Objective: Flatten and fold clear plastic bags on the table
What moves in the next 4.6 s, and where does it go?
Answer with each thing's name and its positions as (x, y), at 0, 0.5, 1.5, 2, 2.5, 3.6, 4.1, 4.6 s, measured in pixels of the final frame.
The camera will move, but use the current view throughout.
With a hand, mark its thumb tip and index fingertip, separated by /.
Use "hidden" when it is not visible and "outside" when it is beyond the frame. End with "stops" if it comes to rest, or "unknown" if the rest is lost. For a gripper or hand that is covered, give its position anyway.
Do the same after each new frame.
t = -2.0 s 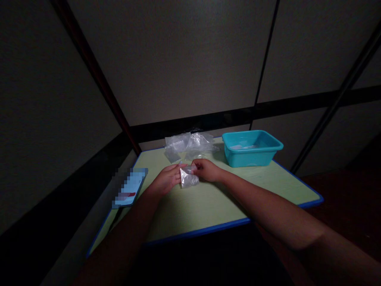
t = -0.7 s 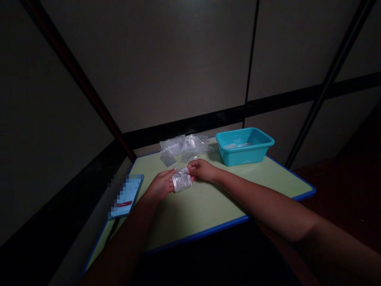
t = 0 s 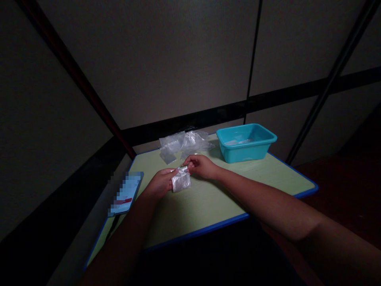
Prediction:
small folded clear plastic bag: (181, 180) (182, 180) (180, 168) (181, 172) (182, 173) (230, 143) stops
left hand: (181, 171)/(180, 172) (183, 173)/(183, 173) (177, 164)/(173, 153) (180, 167)/(178, 169) (180, 169)/(178, 172) (180, 166)/(184, 174) stops
right hand: (186, 171)/(185, 167) (187, 171)/(186, 170) (181, 170)/(187, 169) (184, 169)/(189, 169) (185, 161)/(187, 166) (229, 136)/(235, 142) (229, 133)/(232, 136) (229, 135)/(237, 145)

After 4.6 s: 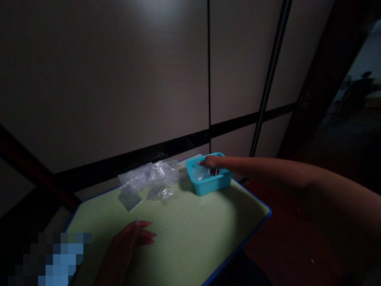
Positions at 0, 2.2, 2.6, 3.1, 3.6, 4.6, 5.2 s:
thin crinkled clear plastic bag: (162, 192) (162, 192) (162, 192) (162, 192) (162, 192) (162, 193) (136, 181)
left hand: (142, 220)/(149, 225) (139, 221)/(152, 227) (133, 218)/(151, 228) (138, 222)/(152, 226) (149, 224)/(153, 230) (145, 217)/(146, 209) (133, 211)/(125, 204)
right hand: (198, 164)/(206, 172) (192, 171)/(196, 173) (194, 174)/(195, 178) (199, 177)/(199, 180) (198, 167)/(199, 171) (163, 196)/(162, 193) (137, 167)/(133, 163)

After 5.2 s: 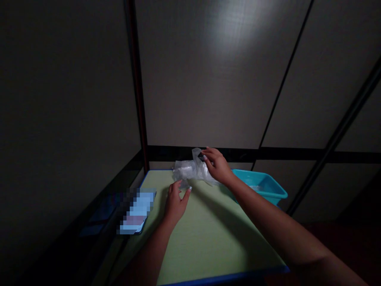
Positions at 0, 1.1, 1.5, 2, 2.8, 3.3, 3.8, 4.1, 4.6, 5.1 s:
thin crinkled clear plastic bag: (203, 167) (190, 211) (191, 195) (199, 201) (201, 208) (196, 195) (196, 209) (197, 210) (192, 202) (188, 203)
left hand: (188, 189)/(182, 181) (197, 200)/(189, 202) (186, 190)/(181, 192) (192, 196)/(190, 197) (198, 203)/(192, 200) (186, 193)/(183, 193) (188, 190)/(187, 189) (190, 189)/(190, 197) (189, 190)/(188, 196) (180, 184)/(184, 179)
right hand: (204, 158)/(199, 154) (192, 209)/(191, 204) (203, 188)/(205, 194) (204, 189)/(206, 193) (203, 189)/(201, 197) (211, 180)/(207, 188) (209, 184)/(205, 190) (210, 183)/(205, 191) (207, 185)/(208, 188) (200, 201)/(200, 203)

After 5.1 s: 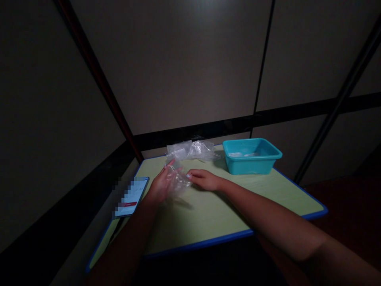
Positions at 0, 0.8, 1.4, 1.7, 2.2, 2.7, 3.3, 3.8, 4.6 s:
thin crinkled clear plastic bag: (177, 182) (184, 191) (185, 194) (183, 198) (187, 199) (190, 185) (191, 186) (188, 185) (187, 192)
left hand: (167, 166)/(173, 161) (180, 173)/(182, 179) (176, 174)/(179, 179) (178, 176)/(180, 182) (183, 178)/(184, 178) (187, 183)/(187, 185) (187, 181)/(188, 185) (166, 169)/(170, 166) (177, 179)/(173, 174)
right hand: (187, 178)/(190, 181) (189, 177)/(201, 184) (192, 165)/(188, 175) (190, 185)/(195, 188) (190, 193)/(181, 185) (194, 185)/(194, 173) (191, 196)/(191, 172) (191, 195)/(201, 168) unknown

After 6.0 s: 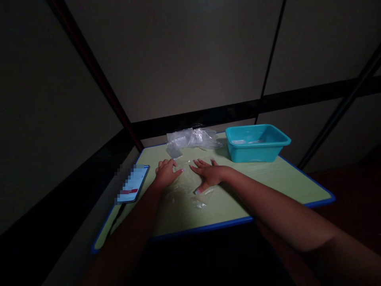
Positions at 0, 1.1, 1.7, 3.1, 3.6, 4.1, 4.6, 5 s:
thin crinkled clear plastic bag: (188, 185) (181, 184) (185, 190) (191, 185) (196, 187) (193, 193) (190, 193) (193, 183)
left hand: (182, 170)/(176, 167) (167, 158)/(164, 162) (184, 186)/(181, 166) (184, 172)/(179, 158) (195, 182)/(188, 166) (192, 177)/(191, 163) (181, 171)/(175, 162) (186, 173)/(180, 159)
right hand: (196, 195)/(190, 166) (196, 196)/(187, 167) (197, 198)/(186, 171) (195, 171)/(191, 159) (193, 177)/(193, 160) (188, 186)/(190, 163) unknown

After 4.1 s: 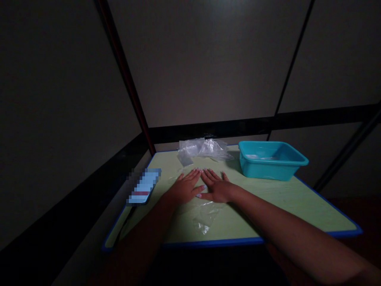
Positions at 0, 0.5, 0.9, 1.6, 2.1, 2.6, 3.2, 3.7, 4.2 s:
thin crinkled clear plastic bag: (202, 203) (197, 203) (202, 193) (200, 199) (198, 196) (198, 193) (200, 193) (200, 192) (202, 189)
left hand: (202, 186)/(201, 172) (191, 179)/(185, 170) (196, 181)/(191, 167) (199, 184)/(195, 169) (197, 201)/(193, 173) (195, 188)/(190, 172) (190, 177)/(188, 170) (192, 178)/(189, 171) (195, 175)/(194, 178)

